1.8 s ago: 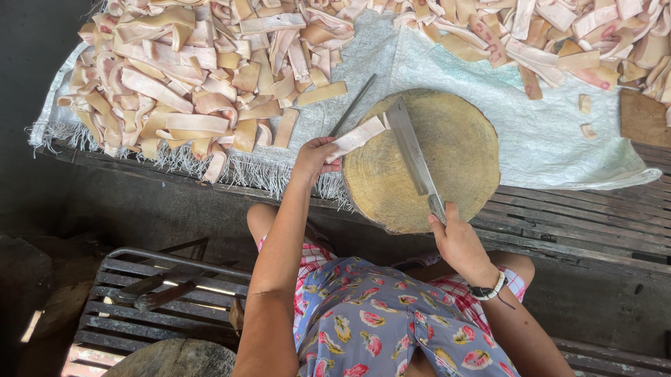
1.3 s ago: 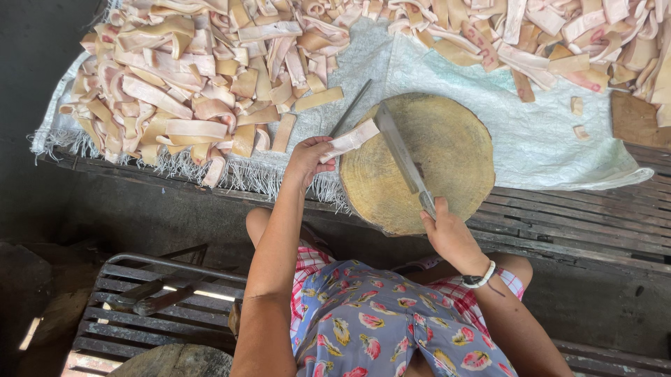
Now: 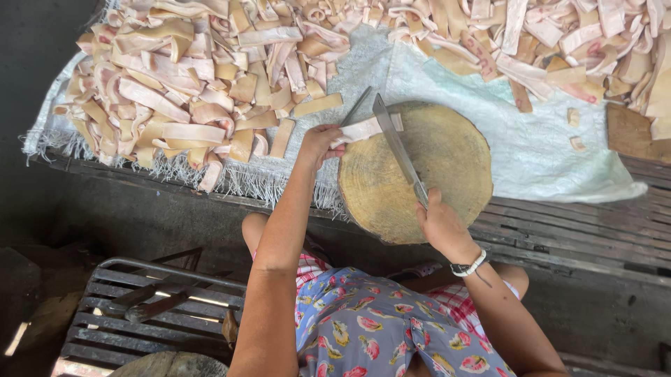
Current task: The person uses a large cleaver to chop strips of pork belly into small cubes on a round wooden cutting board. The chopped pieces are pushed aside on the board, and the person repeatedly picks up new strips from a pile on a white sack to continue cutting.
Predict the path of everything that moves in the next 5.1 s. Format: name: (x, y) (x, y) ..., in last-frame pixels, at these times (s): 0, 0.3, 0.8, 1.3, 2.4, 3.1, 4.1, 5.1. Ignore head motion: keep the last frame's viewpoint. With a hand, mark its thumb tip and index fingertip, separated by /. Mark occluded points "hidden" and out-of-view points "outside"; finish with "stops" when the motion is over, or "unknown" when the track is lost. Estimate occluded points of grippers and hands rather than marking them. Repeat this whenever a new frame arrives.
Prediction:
large steel cleaver: (399, 150) (404, 148) (415, 176) (421, 122) (385, 142) (398, 162) (404, 173) (416, 117)
long pork belly strip: (360, 130) (356, 134) (345, 132) (362, 132) (355, 140) (350, 139) (348, 144) (368, 135)
left hand: (340, 130)/(341, 128) (338, 134)/(341, 133) (330, 130)/(331, 128) (346, 131)/(347, 129) (345, 146)/(342, 139) (335, 140)/(331, 135) (338, 145)/(336, 139) (357, 136)/(348, 128)
right hand: (417, 204)/(432, 194) (420, 204)/(430, 203) (438, 235)/(452, 227) (431, 194)/(443, 184) (402, 197)/(415, 189) (418, 215)/(433, 209) (427, 230)/(441, 224) (424, 194)/(437, 187)

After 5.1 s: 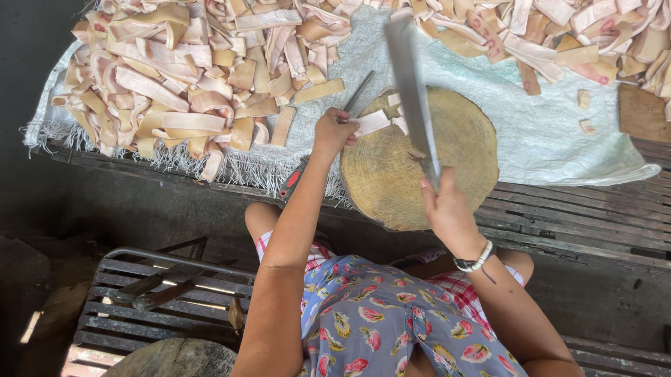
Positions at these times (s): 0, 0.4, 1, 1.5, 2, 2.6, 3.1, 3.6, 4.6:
large steel cleaver: (417, 105) (394, 133) (398, 133) (413, 87) (385, 137) (392, 138) (400, 92) (381, 137) (408, 133)
long pork belly strip: (368, 124) (367, 121) (352, 117) (368, 125) (367, 126) (356, 111) (368, 123) (359, 126) (376, 118)
left hand: (357, 125)/(347, 117) (359, 132)/(355, 117) (356, 132)/(346, 122) (354, 124)/(346, 116) (363, 130)/(356, 118) (357, 114)/(348, 115) (345, 113)/(339, 100) (363, 131)/(352, 117) (369, 149)/(376, 133)
right hand: (425, 185)/(438, 178) (418, 195)/(428, 193) (418, 191)/(428, 190) (422, 176)/(438, 162) (403, 192)/(418, 185) (412, 192)/(425, 183) (419, 178)/(433, 166) (403, 191)/(417, 181) (425, 194)/(436, 191)

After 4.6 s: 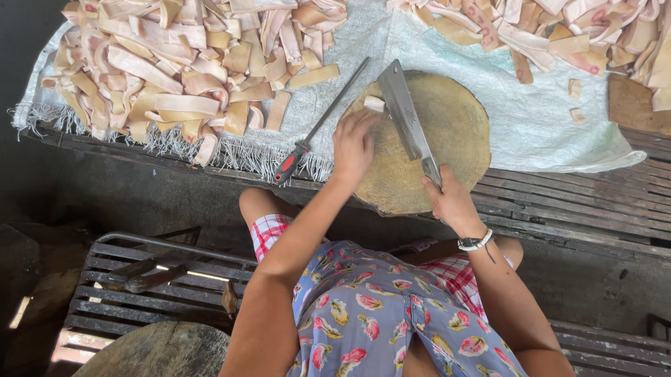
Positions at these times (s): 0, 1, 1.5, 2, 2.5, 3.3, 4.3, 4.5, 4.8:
large steel cleaver: (407, 119) (418, 97) (384, 110) (395, 101) (384, 84) (383, 109) (384, 119) (380, 113) (387, 104)
short tan pork belly strip: (277, 111) (277, 111) (280, 102) (357, 110) stops
left hand: (367, 136)/(375, 119) (322, 138)/(311, 126) (275, 113)/(272, 109) (346, 114)/(346, 100) (336, 119)/(336, 110) (338, 118)/(334, 112) (345, 113)/(340, 108) stops
right hand: (424, 181)/(434, 178) (436, 154)/(450, 151) (404, 164)/(419, 148) (412, 163)/(423, 156) (411, 161)/(423, 152) (414, 178)/(428, 170) (408, 175)/(423, 166) (408, 170)/(423, 167) (413, 169)/(428, 163)

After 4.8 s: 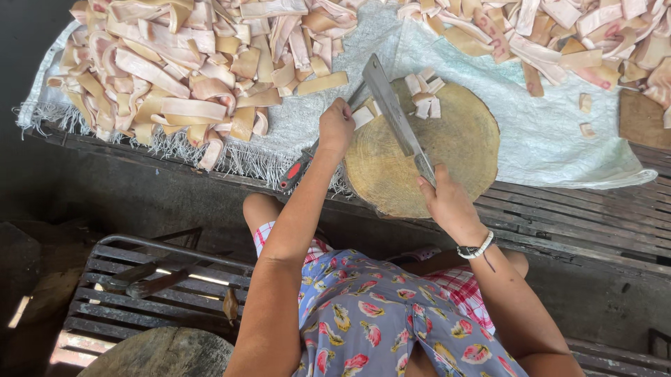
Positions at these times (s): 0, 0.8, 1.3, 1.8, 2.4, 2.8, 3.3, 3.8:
large steel cleaver: (395, 113) (391, 133) (400, 113) (386, 148) (401, 121) (402, 114) (402, 112) (409, 116)
curved pork belly strip: (214, 89) (214, 89) (214, 89) (214, 89) (214, 89) (213, 95) (214, 83) (375, 121)
small curled pork strip: (261, 123) (261, 123) (261, 123) (253, 116) (263, 97) (267, 121) stops
left hand: (348, 117)/(347, 115) (357, 123)/(355, 119) (370, 113)/(371, 104) (263, 108)/(256, 109) (249, 88)/(253, 87) (239, 91)/(212, 102) (228, 87)/(212, 85) (353, 137)/(374, 124)
right hand: (419, 179)/(434, 174) (417, 191)/(424, 190) (419, 180)/(434, 172) (415, 207)/(425, 206) (420, 179)/(436, 174) (422, 175)/(437, 167) (420, 173)/(434, 172) (426, 185)/(436, 186)

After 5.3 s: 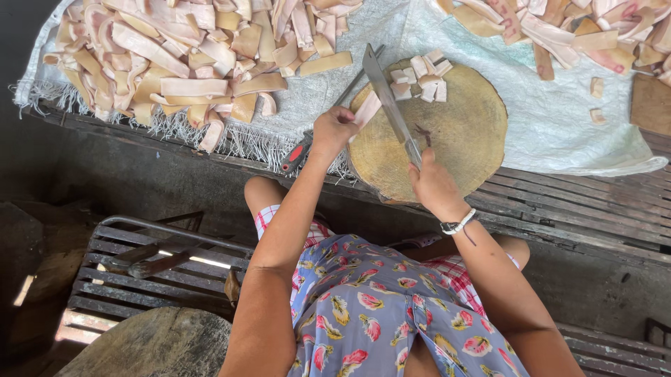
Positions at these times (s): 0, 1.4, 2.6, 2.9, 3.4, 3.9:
large steel cleaver: (391, 105) (410, 90) (397, 136) (384, 105) (383, 109) (383, 102)
curved pork belly strip: (366, 111) (368, 117) (380, 130) (378, 129) (385, 139) (384, 130)
left hand: (358, 126)/(351, 120) (356, 120)/(348, 116) (373, 140)/(373, 135) (371, 140)/(367, 120) (386, 153)/(377, 139) (380, 136)/(371, 123)
right hand: (411, 166)/(428, 156) (433, 181)/(448, 172) (421, 196)/(437, 190) (406, 166)/(422, 159) (405, 169)/(420, 162) (405, 162)/(421, 154)

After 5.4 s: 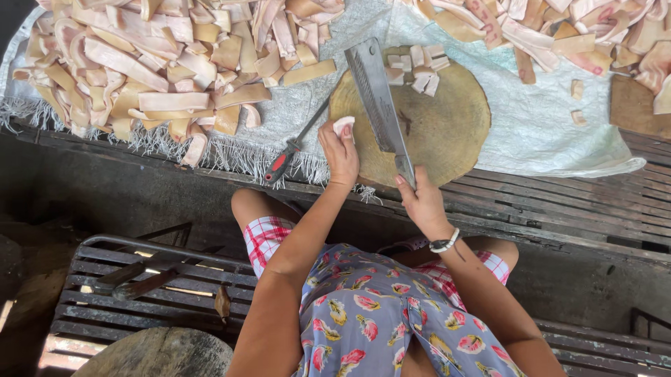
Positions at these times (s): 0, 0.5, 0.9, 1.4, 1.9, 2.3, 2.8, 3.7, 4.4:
large steel cleaver: (380, 107) (414, 126) (399, 151) (422, 117) (408, 142) (385, 168) (406, 148) (426, 102) (385, 130)
curved pork belly strip: (344, 126) (374, 141) (372, 151) (374, 152) (366, 153) (363, 157) (359, 156) hidden hidden
left hand: (347, 129)/(337, 124) (372, 140)/(367, 121) (364, 161)/(364, 146) (364, 163)/(356, 152) (360, 161)/(355, 153) (345, 152)/(331, 149) (360, 160)/(357, 147) (201, 100)/(201, 105) (176, 74)/(200, 86)
right hand: (398, 179)/(408, 176) (430, 191)/(441, 185) (422, 222)/(433, 214) (438, 215)/(452, 206) (432, 215)/(449, 207) (415, 226)/(433, 220) (431, 208)/(446, 202) (440, 175)/(454, 165) (412, 186)/(427, 177)

